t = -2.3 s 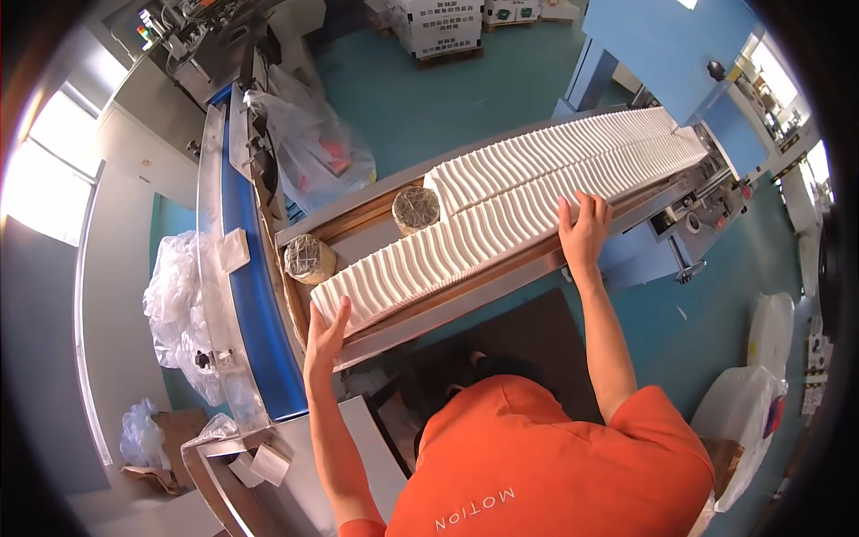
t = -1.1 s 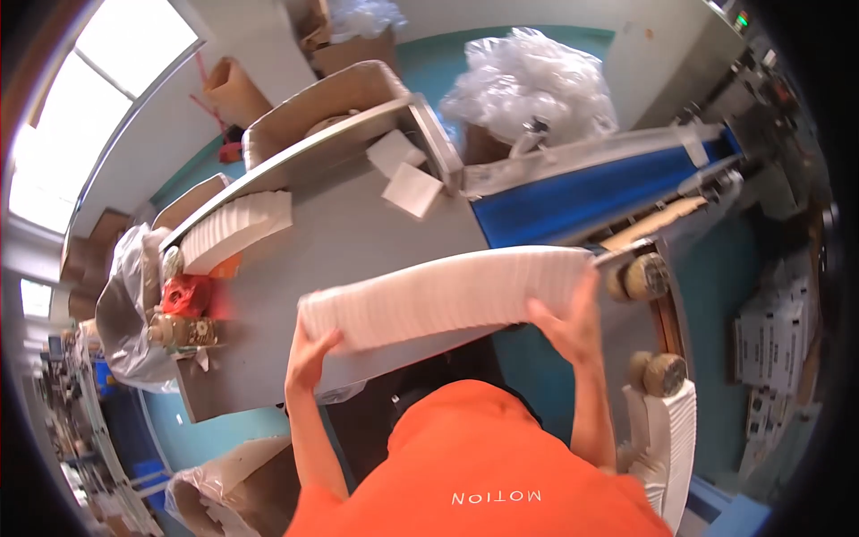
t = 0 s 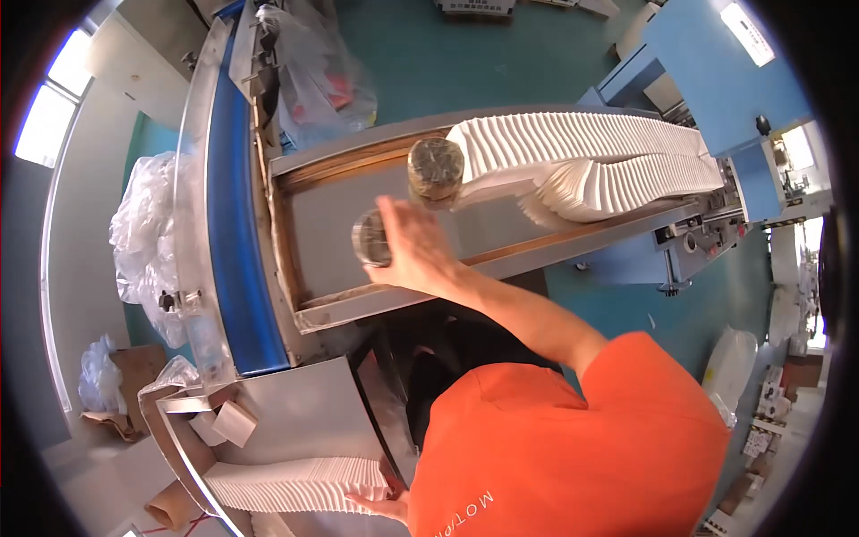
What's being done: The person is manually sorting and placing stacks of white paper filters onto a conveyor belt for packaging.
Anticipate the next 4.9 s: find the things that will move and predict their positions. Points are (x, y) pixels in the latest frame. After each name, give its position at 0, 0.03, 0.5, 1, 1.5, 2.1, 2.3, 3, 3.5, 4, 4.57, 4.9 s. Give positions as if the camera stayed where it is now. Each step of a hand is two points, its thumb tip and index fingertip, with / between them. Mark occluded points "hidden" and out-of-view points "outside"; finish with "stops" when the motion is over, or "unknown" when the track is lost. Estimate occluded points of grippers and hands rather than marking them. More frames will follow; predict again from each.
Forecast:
long row of white paper filters: (298, 486) (298, 486) (300, 484) (303, 483) (298, 478) (326, 459) (332, 459) (318, 473) (322, 476) stops
tape-wrapped round weight: (377, 239) (395, 240) (525, 213) (525, 213) (525, 213) (525, 213) (525, 213) hidden hidden hidden hidden hidden
small white filter stack: hidden hidden hidden hidden hidden hidden hidden (247, 466) (139, 390) stops
small white filter stack: hidden hidden hidden hidden hidden hidden hidden hidden (249, 481) (125, 411) stops
small white filter stack: hidden hidden hidden hidden hidden hidden hidden hidden hidden (241, 498) (148, 480) (148, 480)
right hand: (367, 256)/(374, 197) (388, 257)/(403, 200) (549, 214)/(557, 191) (416, 343)/(417, 329) (361, 479)/(370, 440) (337, 427)/(339, 404) (303, 429)/(290, 392) (286, 381)/(290, 379) (285, 376)/(288, 376) (286, 373)/(287, 371) (287, 384)/(294, 384) (274, 405)/(280, 396)

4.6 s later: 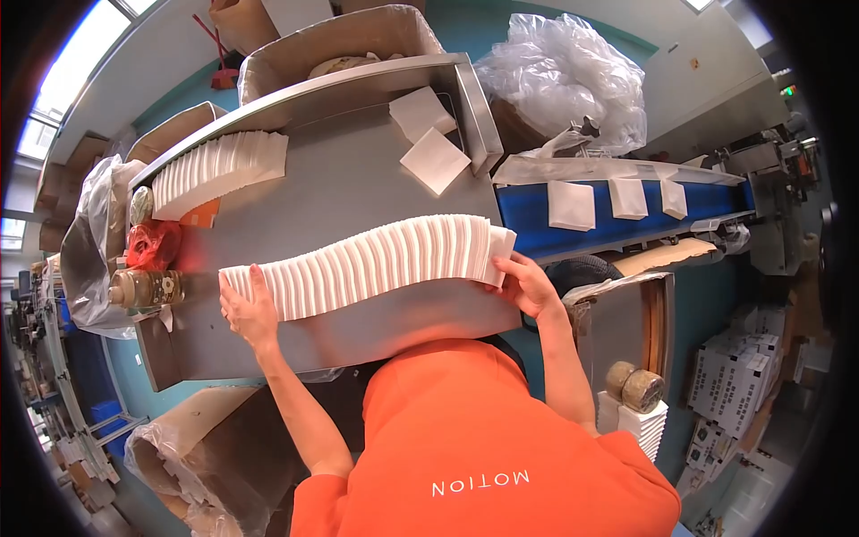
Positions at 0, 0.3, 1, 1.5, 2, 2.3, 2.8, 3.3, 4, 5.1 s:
long row of white paper filters: (362, 263) (357, 264) (366, 265) (371, 264) (378, 266) (382, 264) stops
left hand: (254, 268)/(219, 274) (257, 264)/(222, 271) (268, 260)/(232, 268) (277, 257)/(239, 266) (282, 259)/(244, 264) (284, 259)/(246, 264) unknown
right hand: (497, 253)/(484, 252) (473, 230)/(469, 230) (502, 250)/(495, 246) (503, 256)/(493, 253) (528, 222)/(518, 226) (505, 208)/(490, 222) (508, 225)/(494, 229) (495, 224)/(498, 230) (490, 236)/(478, 240) (500, 248)/(488, 248)

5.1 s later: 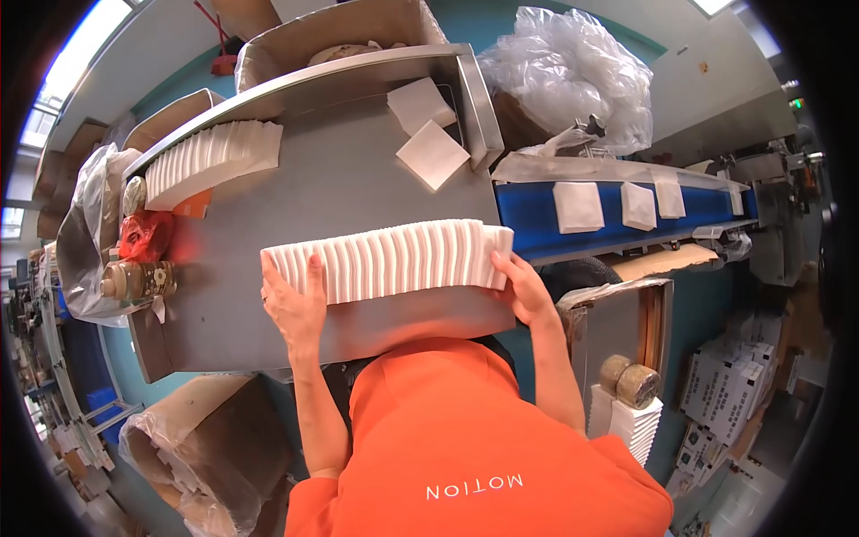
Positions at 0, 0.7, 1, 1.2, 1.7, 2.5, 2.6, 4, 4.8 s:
long row of white paper filters: (378, 262) (387, 258) (399, 261) (395, 261) (399, 258) (400, 255) (399, 254) (410, 254) (416, 247)
left hand: (314, 258)/(262, 253) (334, 262)/(275, 251) (341, 265)/(280, 251) (343, 268)/(284, 254) (349, 270)/(284, 255) (374, 271)/(302, 243) (374, 271)/(302, 242) (391, 265)/(324, 228) (420, 265)/(350, 224)
right hand: (496, 248)/(484, 246) (490, 233)/(478, 232) (507, 235)/(495, 235) (489, 239)/(477, 235) (484, 243)/(472, 242) (482, 234)/(478, 232) (476, 234)/(472, 233) (511, 237)/(503, 237) (493, 243)/(499, 233)

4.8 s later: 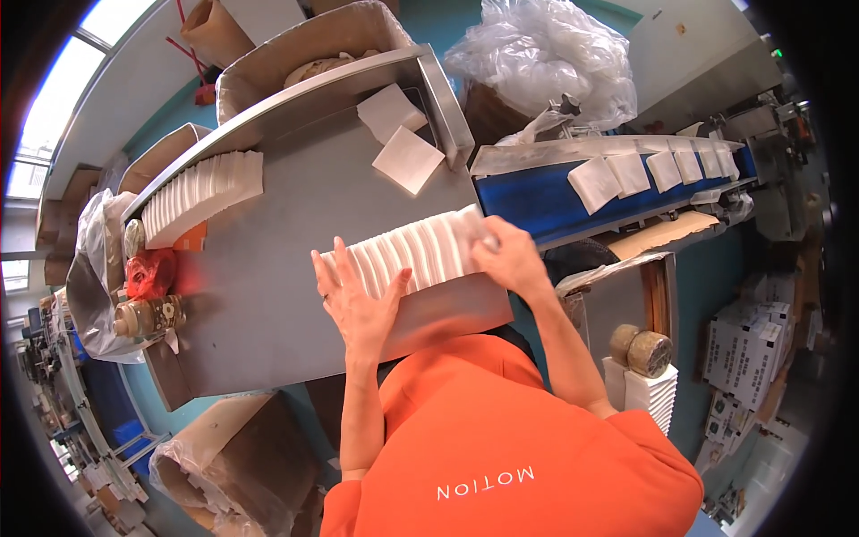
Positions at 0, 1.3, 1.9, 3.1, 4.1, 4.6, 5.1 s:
long row of white paper filters: (403, 255) (408, 251) (409, 256) (424, 253) (427, 253) (431, 254) (420, 253)
left hand: (409, 272)/(336, 241) (419, 263)/(357, 228) (426, 264)/(361, 230) (448, 267)/(390, 224) (450, 269)/(396, 223) (455, 272)/(410, 222) (453, 268)/(401, 221)
right hand: (479, 241)/(485, 230) (473, 228)/(476, 233) (499, 235)/(491, 232) (483, 235)/(471, 232) (479, 237)/(467, 236) (473, 240)/(461, 240) (479, 255)/(471, 249)

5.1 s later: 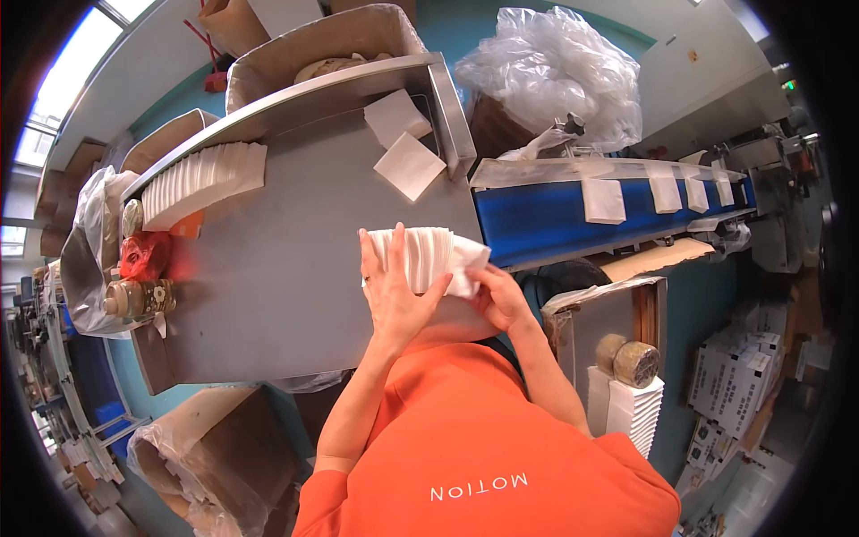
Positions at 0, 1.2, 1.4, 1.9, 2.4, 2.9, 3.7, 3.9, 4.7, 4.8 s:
long row of white paper filters: (412, 259) (429, 259) (419, 261) (428, 256) (434, 256) (439, 258) (473, 257) (499, 217) hidden hidden
tape-wrapped round weight: (635, 362) (635, 362) (635, 362) (635, 362) (635, 362) (635, 362) (635, 362) (635, 362) (638, 323) (648, 295)
left hand: (444, 276)/(395, 226) (458, 284)/(388, 230) (447, 277)/(379, 232) (453, 278)/(393, 236) (444, 269)/(404, 238) (450, 272)/(417, 240) (462, 256)/(463, 239) (473, 207)/(459, 184) (606, 323)/(651, 314) (613, 307)/(653, 302)
right hand: (471, 265)/(463, 259) (459, 256)/(450, 254) (464, 271)/(453, 268) (460, 252)/(451, 258) (494, 249)/(487, 247) (496, 246)/(487, 243) (494, 278)/(486, 279) (495, 324)/(485, 326) (621, 493)/(623, 496) (626, 487)/(627, 490)

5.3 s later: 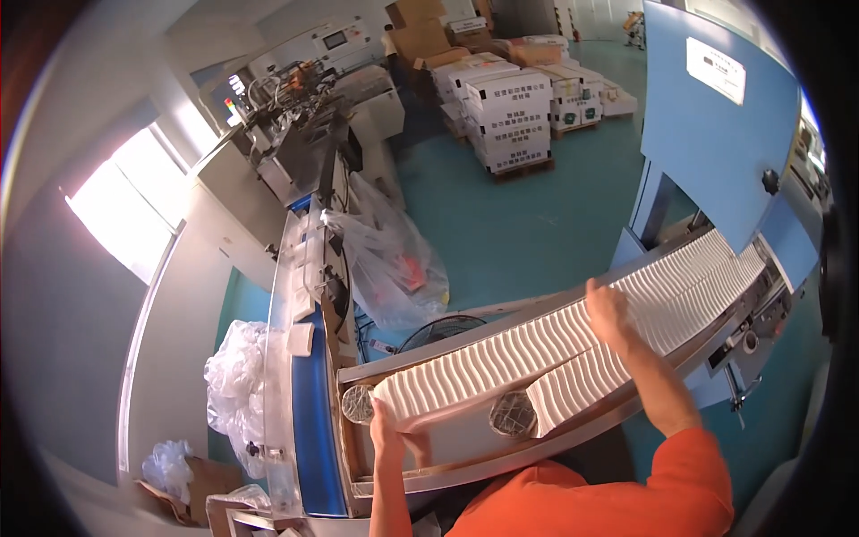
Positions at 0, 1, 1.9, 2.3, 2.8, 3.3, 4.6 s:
second row of white paper filters: (483, 365) (469, 377) (471, 377) (386, 442) outside outside outside
left hand: (383, 402)/(396, 395) (393, 394)/(384, 389) (409, 400)/(394, 388) (307, 497)/(284, 485) outside outside outside
right hand: (595, 305)/(592, 290) (568, 330)/(564, 293) (537, 357)/(540, 317) (454, 426)/(448, 361) outside (352, 536)/(361, 533) (340, 531)/(346, 526)

